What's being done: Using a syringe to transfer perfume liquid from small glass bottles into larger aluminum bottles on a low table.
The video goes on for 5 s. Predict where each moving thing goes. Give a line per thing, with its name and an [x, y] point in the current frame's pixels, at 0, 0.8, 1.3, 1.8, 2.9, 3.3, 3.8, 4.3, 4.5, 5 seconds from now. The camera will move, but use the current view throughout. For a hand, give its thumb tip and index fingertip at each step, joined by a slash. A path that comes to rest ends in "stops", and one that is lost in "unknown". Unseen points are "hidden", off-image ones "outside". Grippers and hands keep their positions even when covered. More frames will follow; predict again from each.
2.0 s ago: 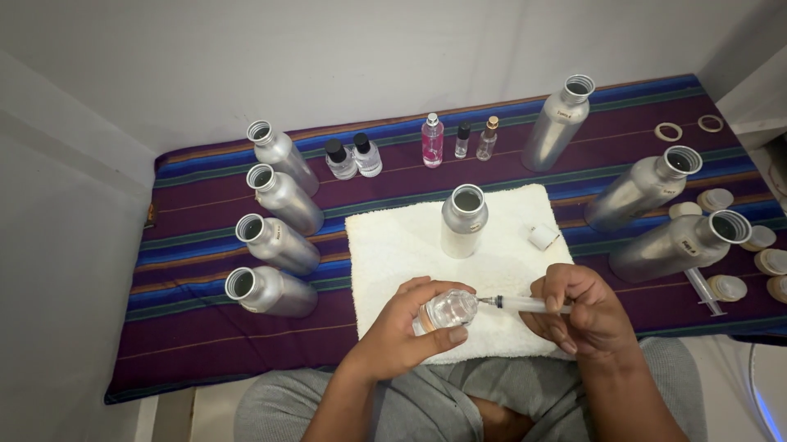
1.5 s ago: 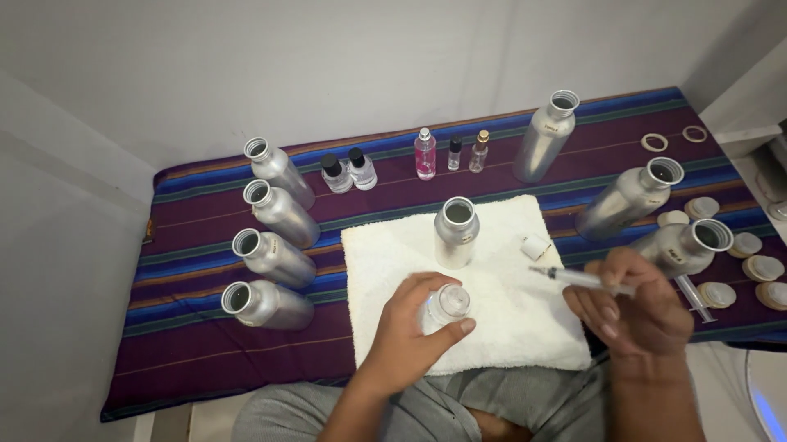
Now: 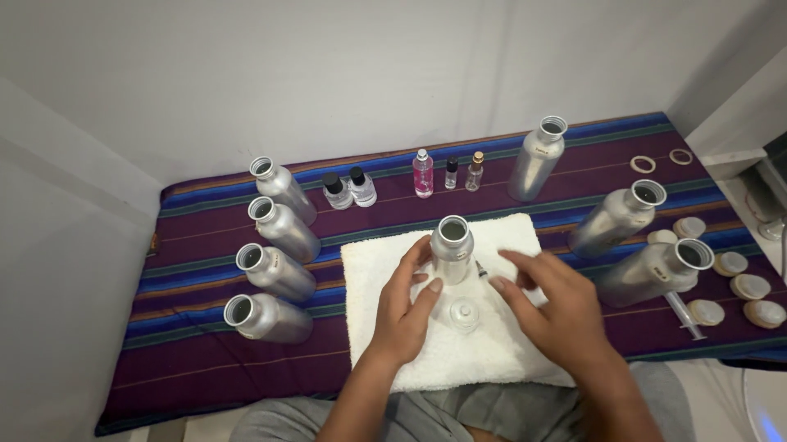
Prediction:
clear plastic syringe: [489, 285] [489, 285] [489, 285] [489, 285] [489, 285] [489, 285] [489, 285] [560, 273] [576, 233] [554, 229]
aluminum bottle: [451, 250] [559, 171] [572, 182] [579, 177] stops
aluminum bottle: [616, 219] [616, 219] [616, 219] [616, 219] [446, 260] [446, 263] [449, 265] stops
syringe needle: [478, 265] [478, 265] [478, 265] [478, 265] [478, 265] [478, 265] [478, 265] [482, 252] [484, 245] [490, 226]
left hand: [437, 288]/[428, 240] [433, 281]/[424, 236] [436, 280]/[433, 246] [447, 284]/[448, 266] [451, 307]/[411, 254] [451, 305]/[425, 255] [459, 310]/[430, 259] [430, 290]/[418, 256] [429, 288]/[419, 257] [415, 289]/[415, 274]
right hand: [497, 286]/[501, 252] [566, 139]/[599, 121] [577, 157]/[613, 144] [612, 194]/[658, 163] [449, 258]/[451, 231] [496, 267]/[484, 236] [498, 332]/[493, 305] [557, 296]/[574, 267] [578, 256]/[587, 222] [593, 248]/[583, 209]

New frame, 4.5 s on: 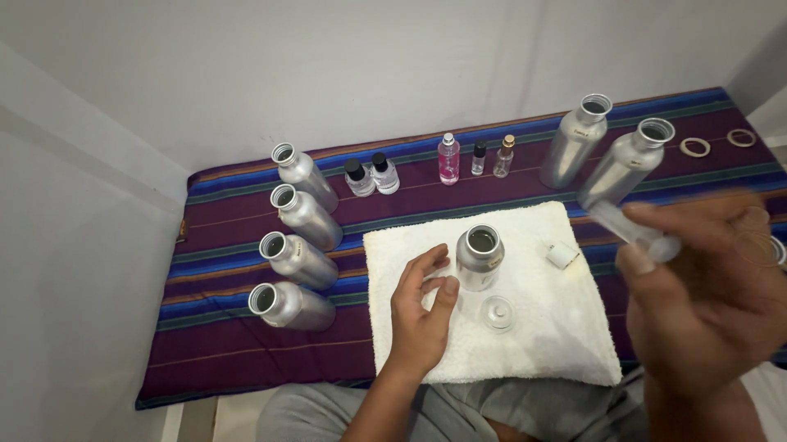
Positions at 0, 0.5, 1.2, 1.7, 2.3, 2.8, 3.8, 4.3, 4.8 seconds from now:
clear plastic syringe: [632, 231] [609, 227] [460, 281] [498, 312] [510, 304] [454, 287] [440, 282] [435, 289] [432, 287]
syringe needle: [519, 239] [531, 221] [522, 256] [516, 279] [553, 253] hidden hidden hidden hidden
left hand: [457, 282]/[446, 249] [442, 283]/[442, 267] [469, 295]/[481, 265] [515, 317]/[505, 282] [496, 306]/[532, 301] [453, 295]/[455, 273] [437, 286]/[446, 269] [431, 288]/[435, 269] [428, 282]/[434, 266]
right hand: [629, 254]/[643, 217] [651, 247]/[642, 203] [541, 313]/[537, 267] [527, 293]/[525, 287] [542, 278]/[526, 275] [555, 236]/[557, 217] [567, 206]/[558, 194] outside outside

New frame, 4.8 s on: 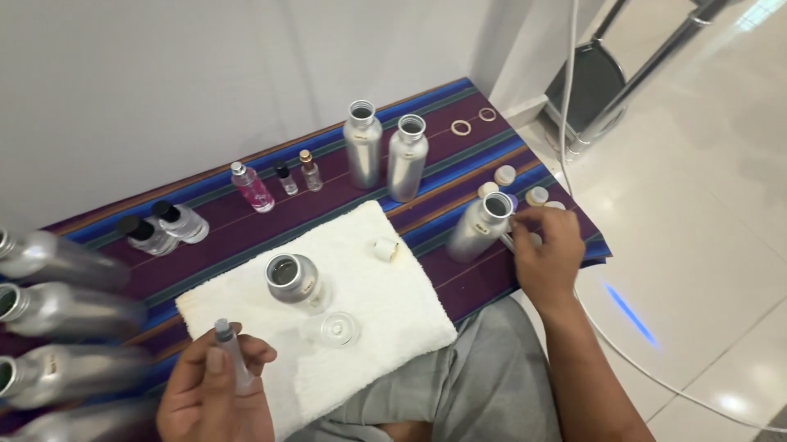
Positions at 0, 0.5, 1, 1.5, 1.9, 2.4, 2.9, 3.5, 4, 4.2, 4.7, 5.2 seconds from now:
clear plastic syringe: [234, 356] [238, 349] [236, 337] [250, 346] [254, 260] [240, 268] [251, 274] [248, 273] [235, 273] [234, 273] [227, 272] [261, 254]
aluminum bottle: [296, 282] [296, 282] [296, 282] [296, 282] [296, 282] [296, 282] [296, 282] [296, 282] [296, 282] [296, 282] [287, 294] [277, 293]
left hand: [218, 357]/[224, 335] [221, 351]/[229, 328] [223, 353]/[236, 315] [210, 377]/[228, 341] [140, 347]/[119, 309] [256, 298]/[254, 258] [259, 290]/[264, 261] [254, 289]/[261, 261] [254, 288]/[261, 262] [254, 287]/[261, 259] [270, 299]/[271, 265] [294, 320]/[262, 264]
right hand: [516, 227]/[520, 218] [501, 226]/[508, 211] [444, 300]/[451, 264] [307, 340]/[296, 321] [265, 239]/[244, 227] [241, 274]/[217, 241] [247, 279]/[238, 270] [229, 258]/[245, 244] [192, 241]/[208, 232] [189, 241]/[198, 234] [214, 235]/[212, 225] [284, 221]/[288, 211]

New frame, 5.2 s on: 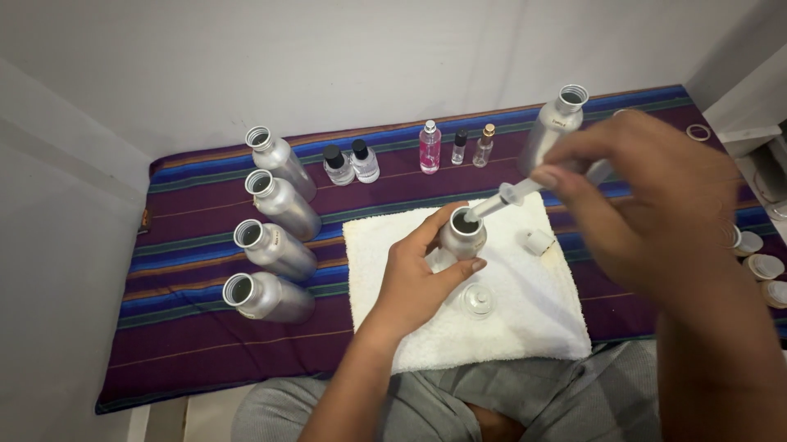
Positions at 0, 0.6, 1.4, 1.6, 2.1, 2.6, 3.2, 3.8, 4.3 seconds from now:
small clear glass bottle: [477, 298] [477, 298] [477, 298] [477, 298] [477, 298] [472, 302] [460, 299] stops
clear plastic syringe: [508, 195] [530, 210] [524, 296] [520, 302] [562, 297] [555, 285] [539, 296] [534, 296] [531, 295]
left hand: [478, 269]/[463, 208] [474, 268]/[425, 205] [542, 365]/[513, 275] [526, 364]/[514, 279] [495, 355]/[473, 305] [483, 317]/[464, 281] [467, 313]/[458, 276] stops
right hand: [544, 171]/[559, 162] [586, 219]/[612, 208] [611, 332]/[564, 282] [602, 349]/[528, 280] [658, 334]/[557, 282] [655, 312]/[547, 270] [637, 289]/[532, 282] [614, 287]/[527, 282] [594, 287]/[525, 284]

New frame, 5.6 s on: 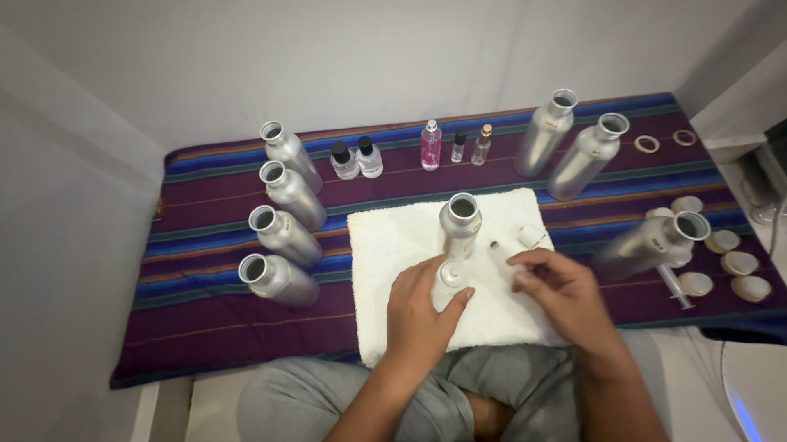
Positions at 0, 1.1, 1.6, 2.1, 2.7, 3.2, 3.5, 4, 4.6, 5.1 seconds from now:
clear plastic syringe: [504, 260] [508, 276] [510, 271] [508, 272] [487, 255] stops
aluminum bottle: [459, 225] [459, 225] [459, 225] [459, 225] [459, 232] [500, 220] [576, 205] [621, 196] [625, 181] [625, 181]
aluminum bottle: [649, 244] [649, 244] [649, 244] [649, 244] [649, 244] [649, 244] [649, 244] [649, 244] [653, 249] [464, 224]
left hand: [466, 293]/[445, 259] [422, 382]/[423, 364] unknown
right hand: [519, 284]/[511, 263] [517, 291]/[507, 275] [518, 284]/[514, 267] [515, 290]/[511, 270] [495, 287]/[493, 265] [513, 230]/[501, 182] [607, 188]/[613, 159] [644, 182]/[670, 160] [678, 245]/[693, 211] [483, 229]/[476, 198]

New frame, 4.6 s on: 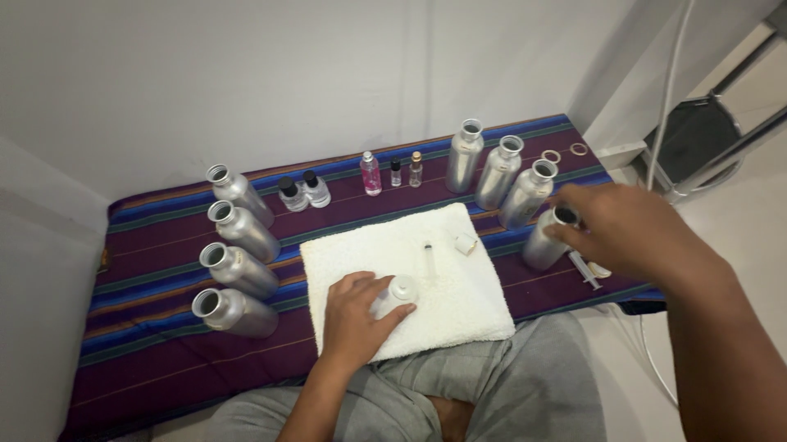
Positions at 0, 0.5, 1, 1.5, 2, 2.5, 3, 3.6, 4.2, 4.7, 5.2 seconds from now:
clear plastic syringe: [429, 262] [429, 262] [429, 262] [437, 248] [400, 197] [387, 215] [391, 211] [392, 206] [411, 201] [432, 199] [442, 198]
aluminum bottle: [550, 238] [391, 238] [390, 245] stops
left hand: [410, 309]/[390, 281] [407, 319]/[390, 291] [375, 290]/[368, 291] [354, 276]/[361, 279] [376, 204]/[382, 181] [384, 223]/[387, 206] [385, 224]/[385, 206] [388, 231]/[386, 207] [376, 294]/[358, 254] [377, 291]/[363, 259] [379, 293]/[365, 261]
right hand: [556, 231]/[564, 204] [407, 237]/[400, 212] [417, 245]/[410, 220] [434, 278]/[427, 261] [396, 189]/[377, 175] [377, 214]/[357, 199] [381, 206]/[374, 203] [379, 190]/[376, 185] [417, 189]/[415, 180] [455, 165]/[450, 165] [465, 167]/[459, 170]

